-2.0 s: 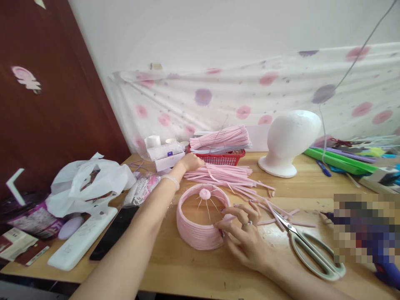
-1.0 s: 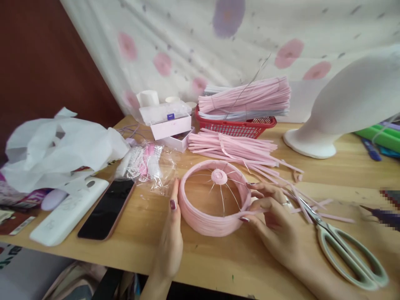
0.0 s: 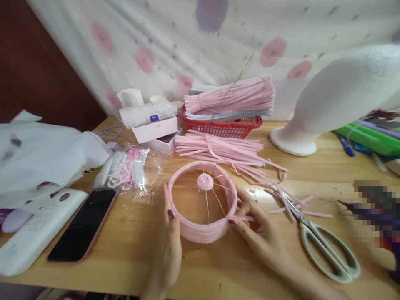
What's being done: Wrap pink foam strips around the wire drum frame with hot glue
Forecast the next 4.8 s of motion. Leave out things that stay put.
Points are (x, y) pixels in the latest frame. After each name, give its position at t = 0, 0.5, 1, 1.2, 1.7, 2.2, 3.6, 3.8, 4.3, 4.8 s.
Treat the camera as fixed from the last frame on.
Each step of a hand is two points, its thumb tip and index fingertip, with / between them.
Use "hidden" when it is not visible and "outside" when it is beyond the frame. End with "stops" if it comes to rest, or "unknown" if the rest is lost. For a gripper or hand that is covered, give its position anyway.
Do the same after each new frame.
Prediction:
pink wrapped wire drum frame: (202, 203) (199, 207) (198, 208) (199, 203) (194, 212) (194, 208) stops
left hand: (169, 208)/(169, 186) (161, 206)/(161, 183) (153, 212)/(164, 186) (158, 203)/(164, 180) (236, 198)/(231, 203) (231, 193)/(229, 200) unknown
right hand: (231, 215)/(238, 225) (229, 223)/(235, 231) (229, 224)/(237, 233) (230, 222)/(236, 230) (227, 227)/(234, 231) (225, 223)/(230, 225) (222, 224)/(229, 224) (221, 223)/(227, 222) (221, 222)/(228, 224) (261, 212)/(254, 208)

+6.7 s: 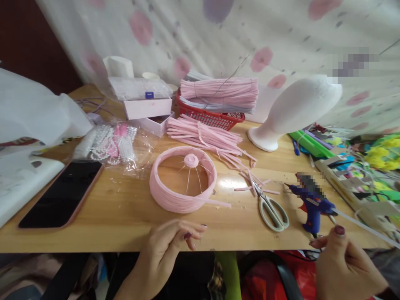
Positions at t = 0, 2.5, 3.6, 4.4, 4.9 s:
blue hot glue gun: (312, 203) hidden (247, 219) (244, 214) (258, 204)
left hand: (184, 228)/(199, 240) (181, 220)/(194, 200) stops

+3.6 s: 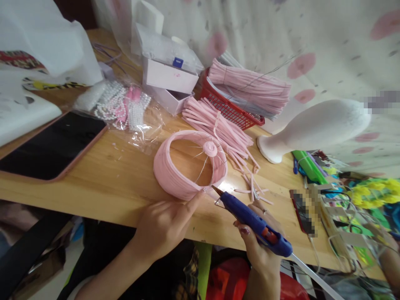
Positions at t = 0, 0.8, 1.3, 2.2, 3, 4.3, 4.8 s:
pink wrapped wire drum frame: (190, 166) (190, 165) (190, 166) (190, 165) (193, 165) (207, 169) (199, 172)
blue hot glue gun: (255, 223) (255, 218) (268, 210) (267, 208) hidden (292, 210) (292, 210)
left hand: (184, 206)/(201, 192) (184, 207)/(202, 192) (185, 205)/(202, 192) (185, 206)/(203, 192) (185, 206)/(204, 189) (218, 146)/(218, 134) (217, 156)/(226, 156)
right hand: (238, 221)/(239, 230) (237, 216)/(235, 221) (254, 205)/(247, 211) (251, 203)/(245, 207) unknown

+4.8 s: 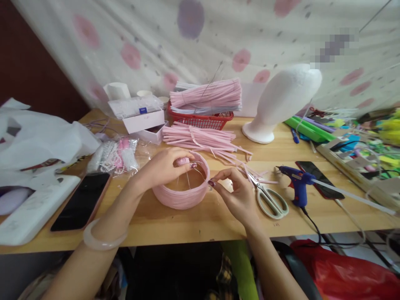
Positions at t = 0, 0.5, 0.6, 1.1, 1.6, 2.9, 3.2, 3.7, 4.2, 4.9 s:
pink wrapped wire drum frame: (181, 182) (180, 186) (179, 187) (179, 187) (177, 187) (178, 188) (177, 187) (181, 192) (188, 203) (195, 192)
left hand: (190, 164)/(200, 160) (191, 169)/(204, 168) (190, 170)/(203, 169) (189, 173)/(200, 170) (190, 173)/(202, 171) (187, 174)/(202, 175) (186, 174)/(202, 176) (151, 197)/(158, 189) (167, 207)/(176, 199) (178, 196)/(182, 199)
right hand: (212, 181)/(215, 182) (207, 186)/(214, 186) (207, 186)/(212, 188) (212, 189)/(209, 187) (206, 196)/(203, 197) (199, 197)/(200, 199) (199, 196)/(199, 200) (202, 203)/(202, 205) (208, 213)/(211, 213) (214, 201)/(216, 202)

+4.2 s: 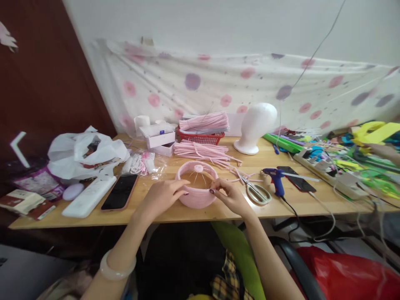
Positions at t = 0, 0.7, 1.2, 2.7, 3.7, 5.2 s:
pink wrapped wire drum frame: (197, 185) (201, 179) (204, 169) (205, 164) stops
left hand: (183, 188)/(189, 185) (190, 182)/(193, 185) (193, 174)/(197, 176) (192, 172)/(196, 172) (187, 147)/(193, 151) (186, 148)/(189, 154)
right hand: (211, 189)/(213, 191) (214, 182)/(216, 186) (215, 174)/(216, 178) (218, 173)/(215, 173) stops

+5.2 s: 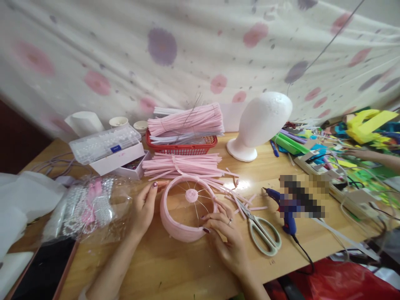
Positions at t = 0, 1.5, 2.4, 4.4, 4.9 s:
left hand: (156, 183)/(164, 184) (150, 223)/(147, 232) (120, 240)/(121, 252) unknown

